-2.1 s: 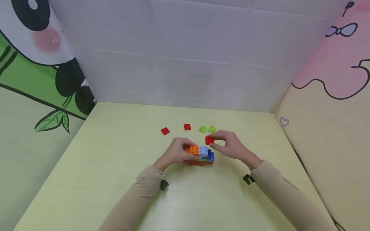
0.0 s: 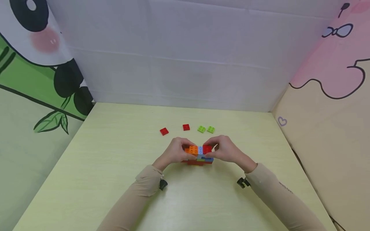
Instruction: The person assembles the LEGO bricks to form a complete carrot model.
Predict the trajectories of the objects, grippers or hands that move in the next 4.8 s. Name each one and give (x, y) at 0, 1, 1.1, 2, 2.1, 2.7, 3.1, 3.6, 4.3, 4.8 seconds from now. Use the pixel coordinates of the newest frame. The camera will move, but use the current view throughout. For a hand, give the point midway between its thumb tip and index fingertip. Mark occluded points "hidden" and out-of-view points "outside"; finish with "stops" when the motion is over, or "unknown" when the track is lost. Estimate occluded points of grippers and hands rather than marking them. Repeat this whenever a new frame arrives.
red square LEGO brick: (186, 127) (186, 127) (186, 127) (186, 127) (186, 127) (187, 127) (186, 126) (184, 130) (185, 139) (189, 147)
left hand: (192, 152) (192, 152) (192, 152) (185, 127) (185, 126) (184, 126) (183, 126) (182, 131) (183, 141) (188, 147)

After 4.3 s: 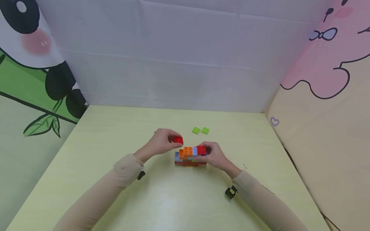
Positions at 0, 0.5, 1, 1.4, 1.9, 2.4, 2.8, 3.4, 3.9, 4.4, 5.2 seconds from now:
red square LEGO brick: (178, 140) (183, 147) stops
left hand: (177, 142) (182, 148) (182, 149) (183, 150) (183, 150) (184, 150) (185, 150) (183, 151) (182, 150) (166, 133) (156, 129)

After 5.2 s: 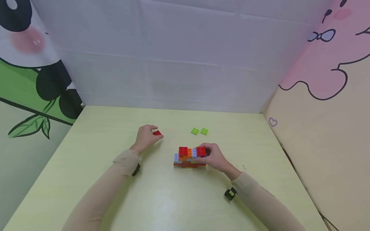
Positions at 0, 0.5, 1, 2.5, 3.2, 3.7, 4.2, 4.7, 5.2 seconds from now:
red square LEGO brick: (157, 133) (158, 133) (161, 133) (189, 144) (192, 149) stops
left hand: (155, 132) (154, 133) (158, 136) (187, 145) (189, 150) stops

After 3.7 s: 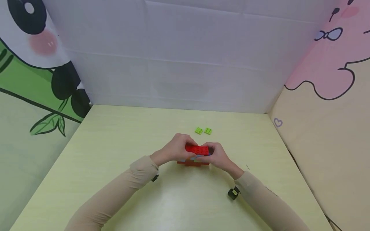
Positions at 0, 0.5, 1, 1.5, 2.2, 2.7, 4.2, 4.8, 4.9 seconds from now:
right hand: (192, 154) (194, 153) (193, 153) (194, 153) (194, 153) (194, 153) (205, 132) (202, 131) (202, 132)

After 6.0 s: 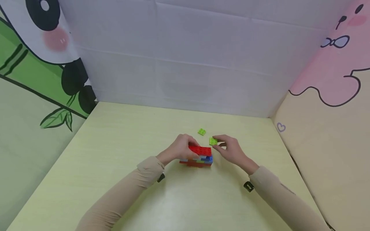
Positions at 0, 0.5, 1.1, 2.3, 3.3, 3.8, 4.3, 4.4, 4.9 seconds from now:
lime green square LEGO brick: (213, 141) (214, 144) (212, 148) stops
right hand: (207, 142) (208, 145) (206, 149) (203, 151) (203, 152) (201, 152) stops

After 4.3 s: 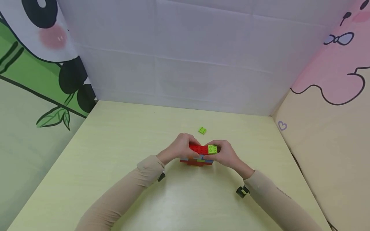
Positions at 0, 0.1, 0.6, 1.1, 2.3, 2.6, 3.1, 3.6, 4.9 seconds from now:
lime green square LEGO brick: (202, 130) (202, 130) (202, 130) (202, 130) (203, 131) (198, 133) (191, 131) (185, 134) (190, 142)
left hand: (196, 151) (196, 151) (196, 151) (196, 152) (199, 133) (195, 134) (187, 131) (181, 134) (186, 143)

